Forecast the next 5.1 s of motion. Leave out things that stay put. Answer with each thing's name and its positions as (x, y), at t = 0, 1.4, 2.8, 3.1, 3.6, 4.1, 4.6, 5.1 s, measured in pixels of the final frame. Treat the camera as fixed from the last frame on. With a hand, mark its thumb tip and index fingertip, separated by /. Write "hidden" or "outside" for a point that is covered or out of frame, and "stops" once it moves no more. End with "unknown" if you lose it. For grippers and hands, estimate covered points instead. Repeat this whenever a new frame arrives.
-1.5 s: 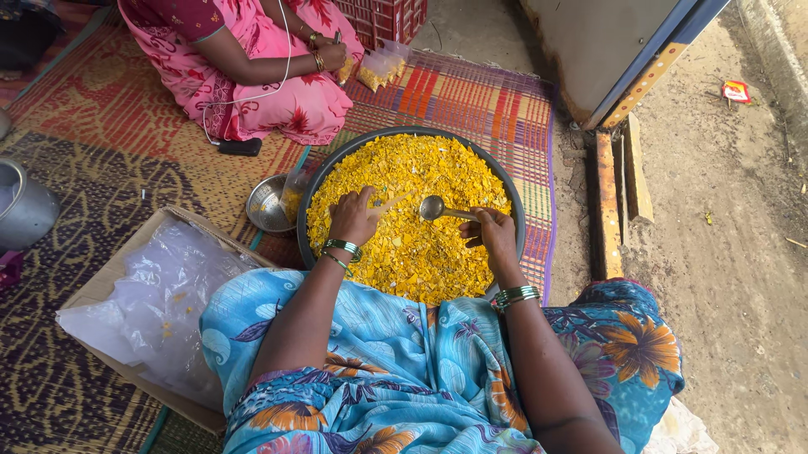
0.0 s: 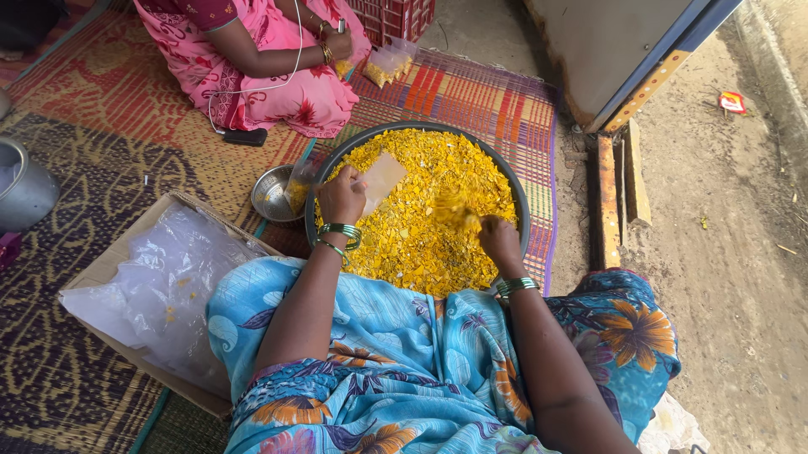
metal spoon: (467, 217) (447, 219) (397, 213) (418, 198) (462, 239) (452, 218) (443, 212) (422, 209)
small clear plastic bag: (380, 179) (386, 206) (368, 214) (364, 206) (360, 196) (385, 196) (355, 213) (352, 215)
left hand: (362, 182)/(357, 176) (375, 206)/(373, 206) (362, 179)/(363, 173) (350, 182)/(349, 173) (346, 184)/(352, 171) (378, 199)/(380, 182) (390, 211)/(394, 195) (388, 213)/(390, 190)
right hand: (483, 220)/(482, 219) (486, 218)/(476, 225) (432, 242)/(420, 223) (462, 215)/(453, 206) (484, 232)/(478, 237) (486, 224)/(474, 227) (482, 214)/(472, 220) (448, 223)/(439, 215)

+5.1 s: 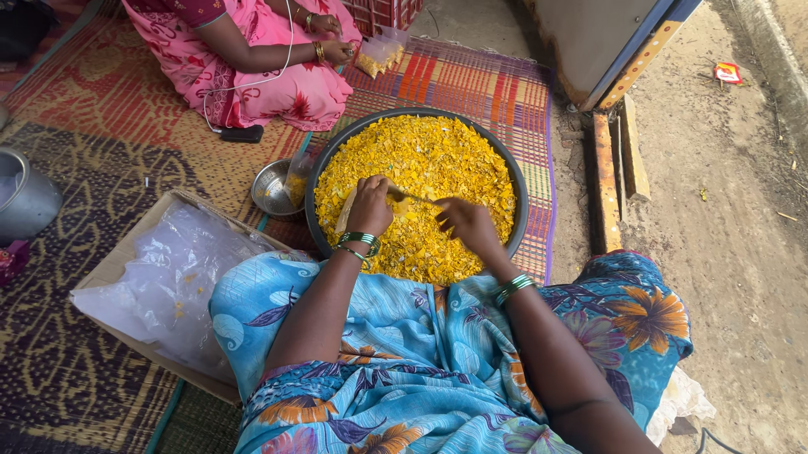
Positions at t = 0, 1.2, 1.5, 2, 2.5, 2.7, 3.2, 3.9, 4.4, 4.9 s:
metal spoon: (418, 198) (462, 205) (446, 204) (423, 190) (444, 228) (455, 205) (426, 193) (461, 145) (457, 153) (443, 160)
small clear plastic bag: (348, 208) (352, 207) (350, 207) (353, 201) (351, 206) (353, 205) (355, 201) (379, 202) (337, 178) (272, 160)
left hand: (385, 204)/(385, 182) (384, 204)/(389, 190) (386, 206)/(391, 189) (382, 199)/(379, 178) (386, 203)/(384, 180) (387, 202)/(384, 179) (392, 200)/(386, 174) (360, 190)/(356, 175) (318, 158)/(316, 137) (251, 140)/(248, 128)
right hand: (445, 211)/(435, 203) (497, 204)/(488, 210) (485, 200)/(476, 207) (455, 200)/(449, 198) (467, 220)/(459, 226) (487, 203)/(479, 209) (454, 199)/(446, 205) (500, 172)/(491, 170) (496, 175)/(487, 173) (478, 178)/(472, 180)

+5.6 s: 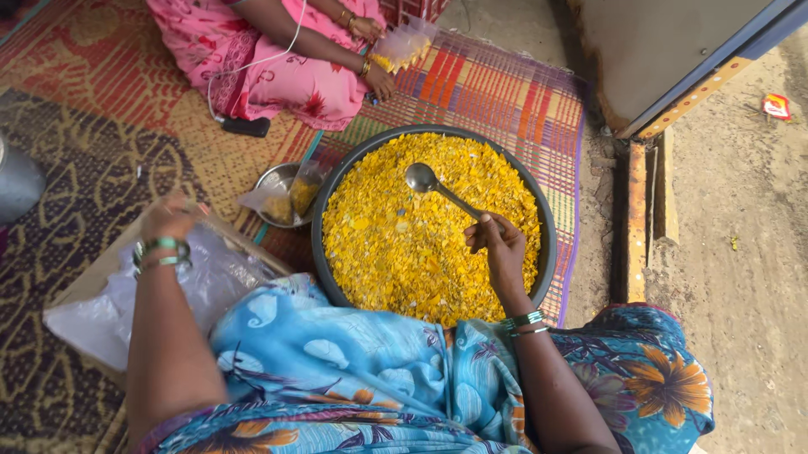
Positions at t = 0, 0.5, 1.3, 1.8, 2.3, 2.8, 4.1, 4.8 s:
metal spoon: (448, 195) (453, 207) (474, 204) (489, 197) (476, 194) (481, 193) (456, 237) (466, 222)
small clear plastic bag: hidden hidden (274, 166) (362, 160) (370, 188) (362, 185) (380, 201) (392, 203)
left hand: (209, 211)/(188, 202) (235, 321)/(219, 318) (251, 179)/(243, 173) (356, 177)/(351, 173) (353, 177)/(355, 171) (357, 191)/(346, 192) (371, 205)/(366, 207) (382, 213)/(372, 210)
right hand: (487, 217)/(478, 215) (490, 227)/(481, 225) (507, 225)/(498, 223) (522, 220)/(513, 217) (509, 217)/(500, 215) (515, 217)/(506, 214) (488, 248)/(483, 256) (506, 232)/(503, 242)

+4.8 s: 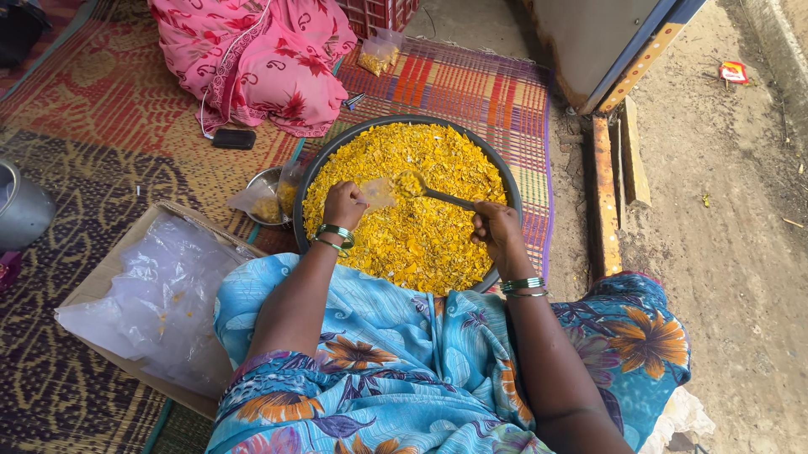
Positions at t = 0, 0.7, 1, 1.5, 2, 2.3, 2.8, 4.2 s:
metal spoon: (441, 197) (410, 203) (411, 201) (441, 221) (447, 212) (437, 223) (455, 194) (438, 237)
small clear plastic bag: (375, 193) (382, 199) (383, 201) (392, 197) (384, 187) (387, 191) stops
left hand: (367, 204)/(357, 201) (386, 214)/(370, 179) (378, 216)/(372, 187) (384, 214)/(380, 194) (360, 190)/(361, 191) (359, 192)/(360, 193) (356, 198)/(358, 201) (362, 199)/(364, 201)
right hand: (478, 202)/(476, 211) (435, 215)/(434, 212) (440, 210)/(438, 205) (469, 218)/(464, 220) (473, 215)/(467, 219) (452, 225)/(448, 233) (486, 200)/(485, 209) (463, 229)/(460, 238)

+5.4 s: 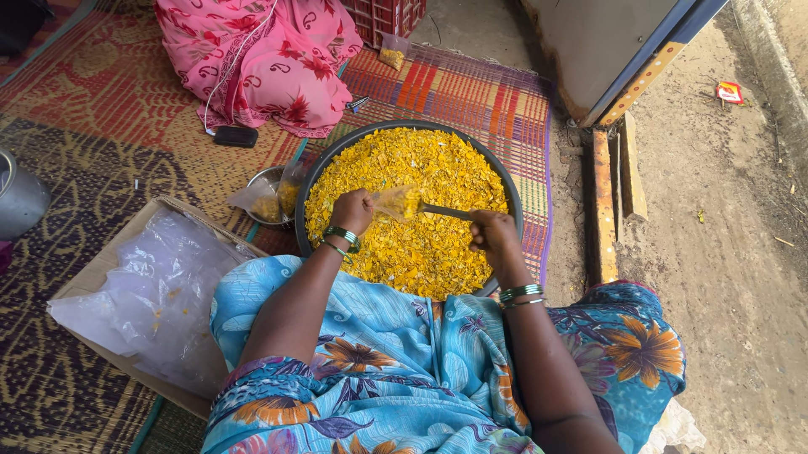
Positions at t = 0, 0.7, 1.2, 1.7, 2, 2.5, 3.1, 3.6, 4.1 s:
metal spoon: (438, 209) (465, 182) (450, 229) (465, 198) (460, 188) (450, 194) (441, 208) (444, 204) (448, 203)
small clear plastic bag: (391, 202) (384, 194) (382, 210) (380, 198) (383, 203) (385, 209) (386, 217) (394, 217) (394, 202)
left hand: (368, 204)/(370, 206) (365, 191)/(364, 191) (354, 199)/(356, 200) (353, 195)/(353, 196) (361, 198)/(358, 198) (368, 201)/(364, 202) (374, 204)/(372, 204) (382, 212)/(380, 209) (377, 196)/(375, 194)
right hand: (474, 212)/(469, 215) (495, 194)/(487, 196) (465, 228)/(462, 232) (496, 203)/(496, 214) (500, 195)/(499, 205) (491, 199)/(488, 208) (484, 207)/(480, 212) (484, 204)/(483, 213) (496, 202)/(491, 208)

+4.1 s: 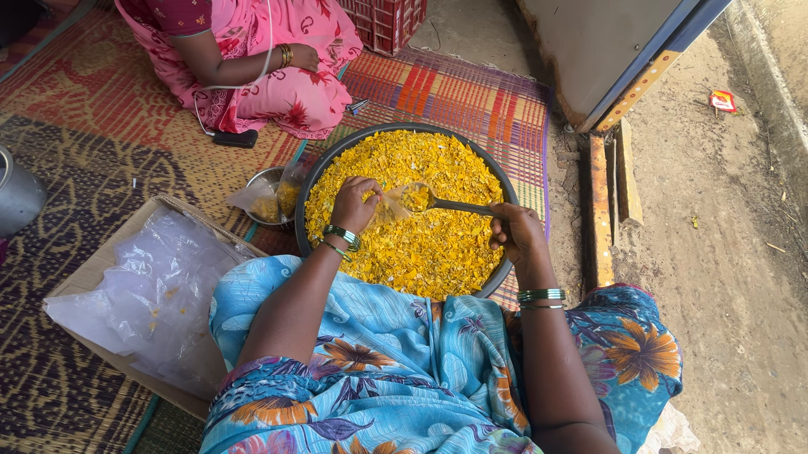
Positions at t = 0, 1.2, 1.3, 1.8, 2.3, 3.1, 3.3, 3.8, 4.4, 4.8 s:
metal spoon: (449, 206) (414, 198) (413, 201) (398, 205) (408, 198) (457, 176) (453, 177) (440, 172) (432, 174) (429, 173)
small clear plastic bag: (395, 204) (370, 202) (371, 203) (372, 202) (374, 202) (333, 164) (325, 159) (229, 155) (237, 174) (244, 168)
left hand: (379, 198)/(377, 196) (352, 198)/(345, 197) (354, 202)/(346, 196) (397, 218)/(361, 177) (382, 207)/(358, 174) (322, 146)/(325, 161) (312, 141)/(313, 154) (213, 144)/(221, 143) (224, 160)/(231, 168) (240, 157)/(241, 161)
right hand: (497, 205)/(492, 211) (439, 216)/(439, 210) (438, 218)/(438, 212) (425, 220)/(423, 214) (445, 207)/(436, 209) (493, 192)/(484, 194) (488, 191)/(480, 194) (471, 187)/(463, 192) (464, 188)/(458, 191) (458, 187)/(452, 194)

